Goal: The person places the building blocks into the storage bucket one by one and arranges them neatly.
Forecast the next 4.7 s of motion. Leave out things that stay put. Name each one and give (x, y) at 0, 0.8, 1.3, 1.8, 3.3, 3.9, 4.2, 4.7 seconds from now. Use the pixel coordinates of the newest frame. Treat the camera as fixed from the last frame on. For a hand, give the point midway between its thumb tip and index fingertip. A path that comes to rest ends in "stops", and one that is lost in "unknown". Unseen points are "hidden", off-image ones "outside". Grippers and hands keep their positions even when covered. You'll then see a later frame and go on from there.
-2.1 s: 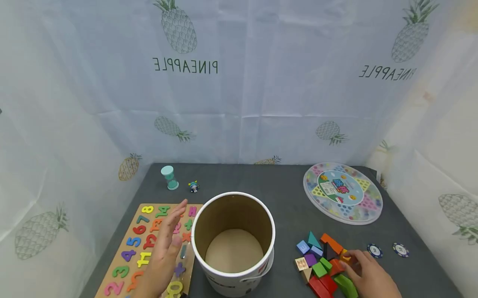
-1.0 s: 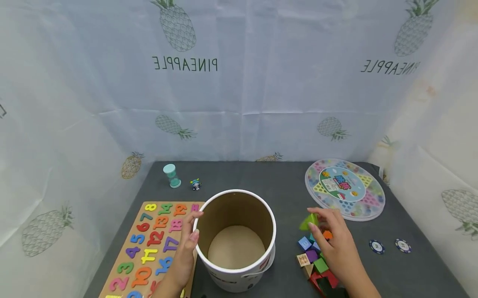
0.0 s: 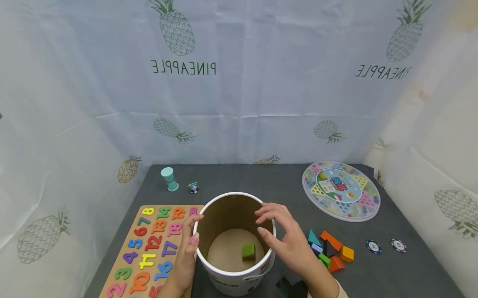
small green block: hidden (324, 259) (327, 260) (332, 258) (236, 244) stops
small green block: (319, 267) (319, 267) (319, 267) (319, 267) hidden (319, 268) (319, 267) (305, 232)
right hand: (259, 229) (319, 262) (327, 264) (332, 263) (291, 246) (317, 283) (321, 275) (300, 233)

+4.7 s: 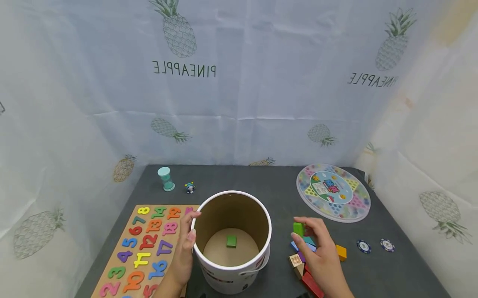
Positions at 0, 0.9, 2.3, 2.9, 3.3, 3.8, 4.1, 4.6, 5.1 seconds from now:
small green block: (299, 229) (211, 246) stops
red rectangular block: hidden hidden (315, 273) (307, 229) (277, 205) (246, 222) (221, 249) stops
red rectangular block: (312, 285) (312, 285) (312, 285) (312, 285) (312, 285) (310, 286) (309, 287) (308, 288) (313, 266)
right hand: (295, 230) (251, 224) (315, 285) (308, 230) (276, 206) (245, 219) (268, 229) (299, 284) (307, 265)

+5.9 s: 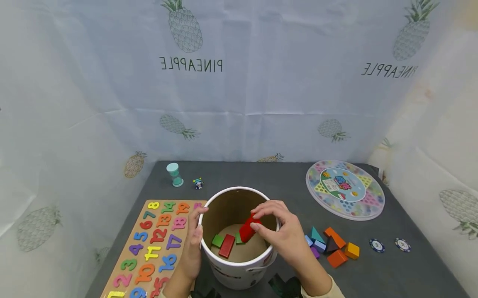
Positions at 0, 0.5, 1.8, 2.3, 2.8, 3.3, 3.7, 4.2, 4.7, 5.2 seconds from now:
red rectangular block: (249, 228) (259, 251) stops
natural wood triangular block: (305, 269) (305, 269) (287, 220) (249, 217) (249, 241) stops
purple cylinder block: (315, 252) (315, 252) (315, 252) (315, 252) (316, 256) (317, 260) (317, 264) (314, 249) (271, 215) (235, 230)
right hand: (253, 224) (287, 225) (283, 228) (245, 224) (281, 227) (300, 261) (308, 266) (305, 251) (268, 219) (253, 224)

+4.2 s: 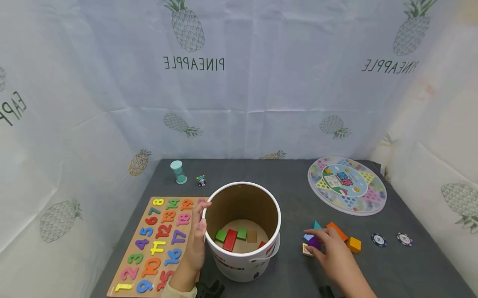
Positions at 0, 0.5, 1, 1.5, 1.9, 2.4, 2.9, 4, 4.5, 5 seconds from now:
purple cylinder block: (314, 243) (270, 207) (239, 221) stops
yellow cube block: (354, 244) (354, 244) (354, 244) (354, 244) (350, 245) (347, 244) (278, 222) (228, 245) stops
right hand: (306, 245) (269, 214) (255, 218) (311, 234) (351, 248) (344, 243) (276, 225) (320, 227) (335, 255) (331, 244)

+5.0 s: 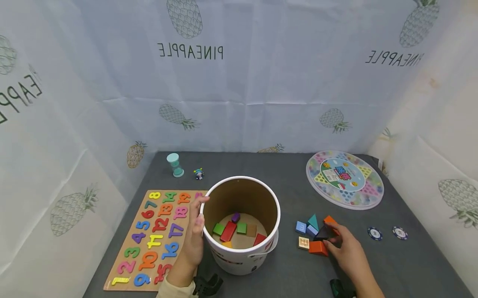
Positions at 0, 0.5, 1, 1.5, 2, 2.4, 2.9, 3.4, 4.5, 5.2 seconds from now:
black triangular block: (325, 234) (325, 231) (298, 213) (245, 206) (240, 241) stops
orange rectangular block: (331, 222) (331, 222) (331, 222) (331, 222) (331, 222) (334, 223) (331, 234) (318, 205) (247, 219) (247, 219)
right hand: (328, 238) (327, 236) (301, 217) (245, 211) (301, 205) (328, 219) (331, 243) (315, 205) (274, 211) (309, 257)

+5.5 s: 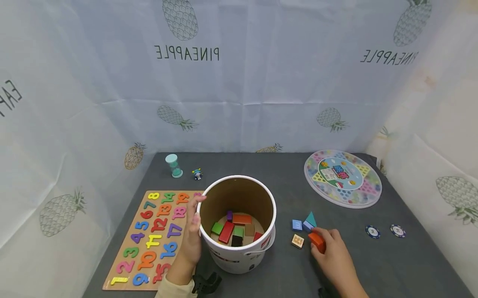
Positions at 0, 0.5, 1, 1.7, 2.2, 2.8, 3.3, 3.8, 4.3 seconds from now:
orange triangular block: (317, 242) (282, 199) (245, 241) stops
natural wood patterned cube: (297, 241) (297, 241) (297, 241) (297, 241) (302, 247) (297, 214) (243, 215) (261, 225) (261, 225)
right hand: (312, 240) (275, 200) (244, 213) (283, 235) (296, 248) (293, 215) (243, 215) (276, 201) (306, 227)

